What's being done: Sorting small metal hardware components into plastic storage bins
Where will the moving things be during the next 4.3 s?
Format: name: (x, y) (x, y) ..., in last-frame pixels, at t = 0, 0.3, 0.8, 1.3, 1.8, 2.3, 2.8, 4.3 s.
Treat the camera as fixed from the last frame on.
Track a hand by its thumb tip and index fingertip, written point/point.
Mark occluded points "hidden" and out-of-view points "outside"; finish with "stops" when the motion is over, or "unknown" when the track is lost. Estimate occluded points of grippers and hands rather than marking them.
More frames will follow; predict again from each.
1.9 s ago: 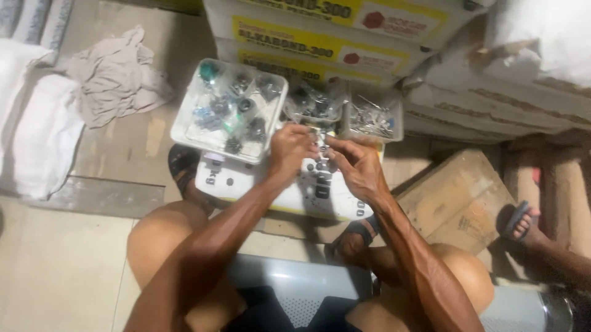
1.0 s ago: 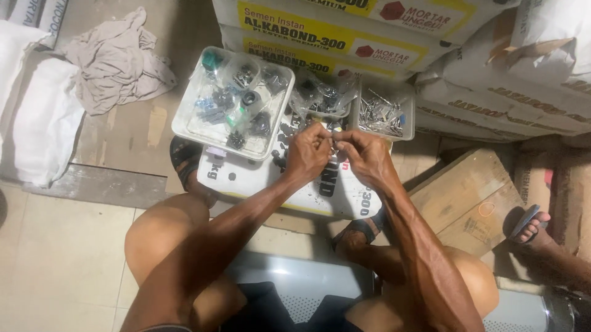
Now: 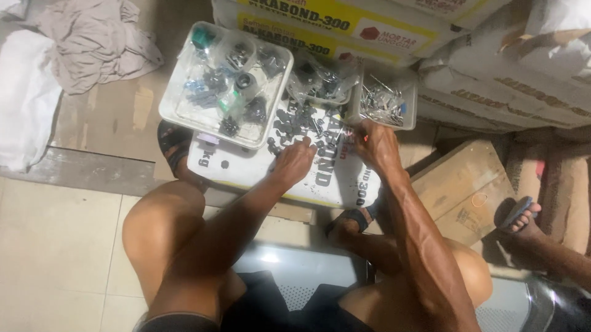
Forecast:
small metal screw with washer: hidden hidden hidden (335, 137) (322, 142) (322, 125) hidden hidden
left hand: (310, 155)/(309, 157) (312, 147)/(311, 150) (313, 140)/(316, 136) (310, 135)/(312, 131) (311, 133)/(315, 131) (316, 125)/(323, 124) (307, 150)/(307, 150) (306, 134)/(309, 133)
right hand: (355, 140)/(356, 139) (351, 146)/(350, 144) (352, 161)/(351, 151) (340, 148)/(331, 131) (327, 148)/(321, 138) (325, 129)/(324, 128) (350, 136)/(347, 137) (327, 148)/(324, 140)

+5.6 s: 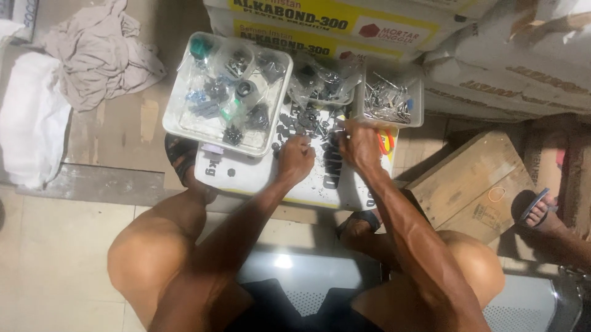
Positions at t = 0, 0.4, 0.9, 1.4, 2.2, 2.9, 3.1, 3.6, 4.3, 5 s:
left hand: (312, 150)/(310, 145) (299, 151)/(294, 145) (298, 157)/(296, 155) (321, 158)/(323, 156) (316, 158)/(314, 158) (328, 149)/(325, 150) (336, 131)/(333, 124) (323, 139)/(324, 137) (317, 140)/(319, 137) (316, 125)/(316, 123)
right hand: (340, 139)/(340, 135) (350, 143)/(346, 138) (348, 142)/(344, 142) (352, 144)/(347, 138) (357, 140)/(354, 138) (345, 142)/(342, 134) (346, 140)/(344, 136) (343, 145)/(346, 122) (354, 140)/(351, 138) (335, 136)/(333, 138)

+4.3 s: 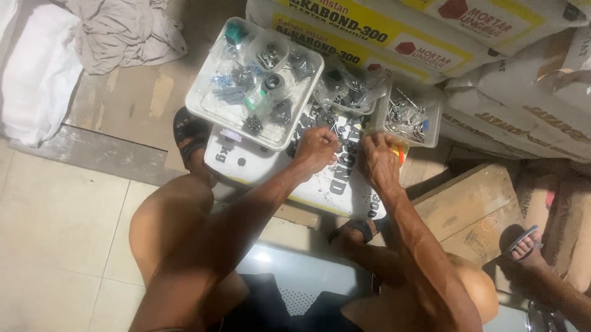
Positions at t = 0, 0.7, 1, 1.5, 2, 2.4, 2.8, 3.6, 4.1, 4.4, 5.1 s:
small metal screw with washer: hidden (349, 143) (347, 144) (350, 143) (343, 132) (339, 131) (337, 143) hidden hidden hidden hidden
small metal screw with washer: hidden hidden hidden hidden hidden hidden hidden hidden (368, 137) (364, 135) (346, 142)
left hand: (335, 145)/(336, 142) (337, 130)/(337, 128) (338, 134)/(342, 135) (342, 138)/(343, 136) (336, 128)/(339, 126) (332, 128)/(334, 126) (327, 142)/(327, 145) (305, 150)/(307, 150) (313, 149)/(314, 154) (333, 136)/(335, 135) (340, 137)/(339, 134)
right hand: (367, 151)/(363, 148) (352, 144)/(350, 146) (352, 148)/(349, 150) (356, 145)/(352, 146) (349, 138)/(348, 129) (345, 137)/(341, 122) (339, 148)/(341, 146) (362, 158)/(362, 156) (367, 138)/(370, 133) (368, 141)/(364, 137) (352, 145)/(347, 141)

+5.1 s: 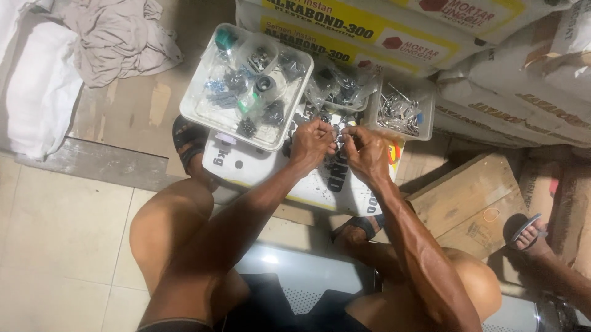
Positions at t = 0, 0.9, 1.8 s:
left hand: (334, 133)/(333, 130) (341, 128)/(346, 126) (303, 147)/(300, 140)
right hand: (346, 141)/(341, 137) (346, 140)/(347, 123) (370, 157)/(367, 156)

